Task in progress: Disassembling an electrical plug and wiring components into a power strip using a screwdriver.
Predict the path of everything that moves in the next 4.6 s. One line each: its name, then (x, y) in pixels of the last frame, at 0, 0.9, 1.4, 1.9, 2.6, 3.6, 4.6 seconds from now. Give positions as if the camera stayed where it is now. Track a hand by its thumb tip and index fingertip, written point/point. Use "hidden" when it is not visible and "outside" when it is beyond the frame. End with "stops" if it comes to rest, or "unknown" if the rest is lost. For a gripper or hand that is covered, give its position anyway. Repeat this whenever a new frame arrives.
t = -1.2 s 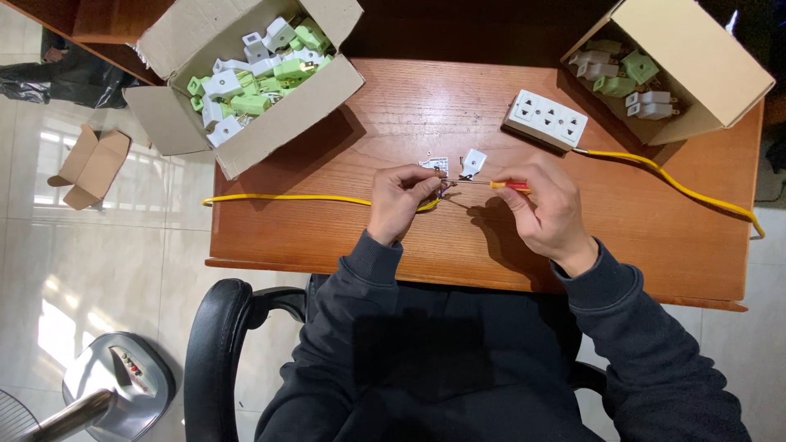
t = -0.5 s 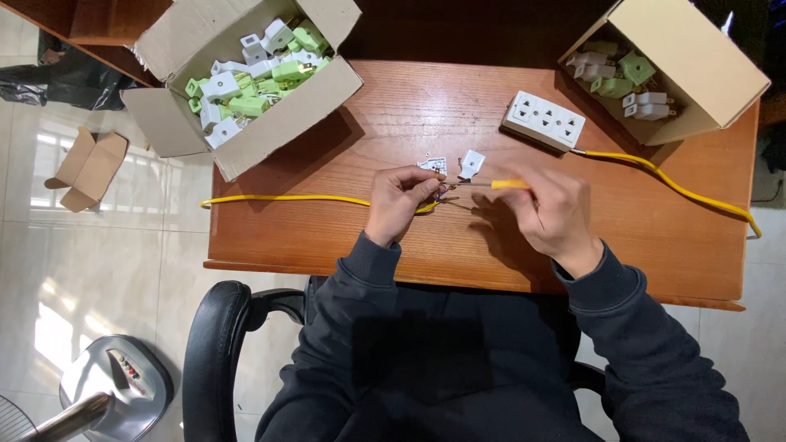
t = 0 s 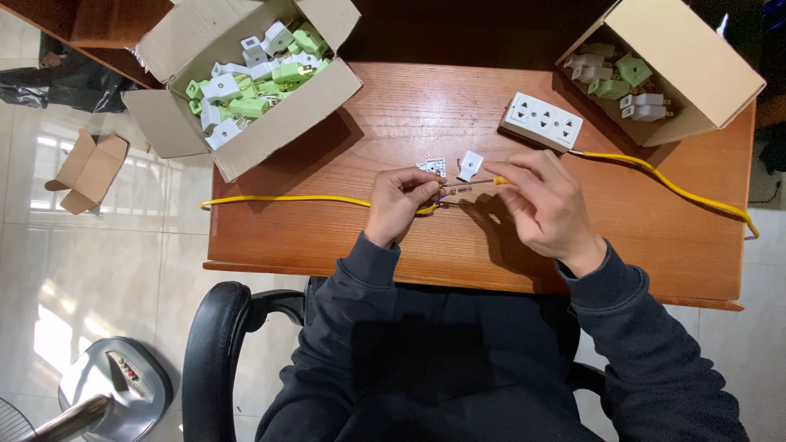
red and yellow screwdriver: (499, 180) (499, 185) (536, 156) (461, 168) (473, 142) (491, 184) (497, 184)
brass plug prong: (442, 182) (442, 181) (443, 180) hidden hidden (459, 144) (459, 144)
brass plug prong: (459, 190) (460, 191) (460, 192) hidden hidden (425, 166) (428, 169)
left hand: (441, 180)/(441, 173) (443, 182)/(444, 174) (442, 181)/(445, 173) (444, 186)/(445, 168) (443, 189)/(446, 176) (425, 174)/(425, 170) (428, 174)/(427, 175)
right hand: (495, 188)/(488, 168) (501, 182)/(489, 162) (516, 158)/(530, 123) (453, 172)/(453, 174) (472, 149)/(473, 146) (479, 180)/(483, 178) (480, 186)/(481, 180)

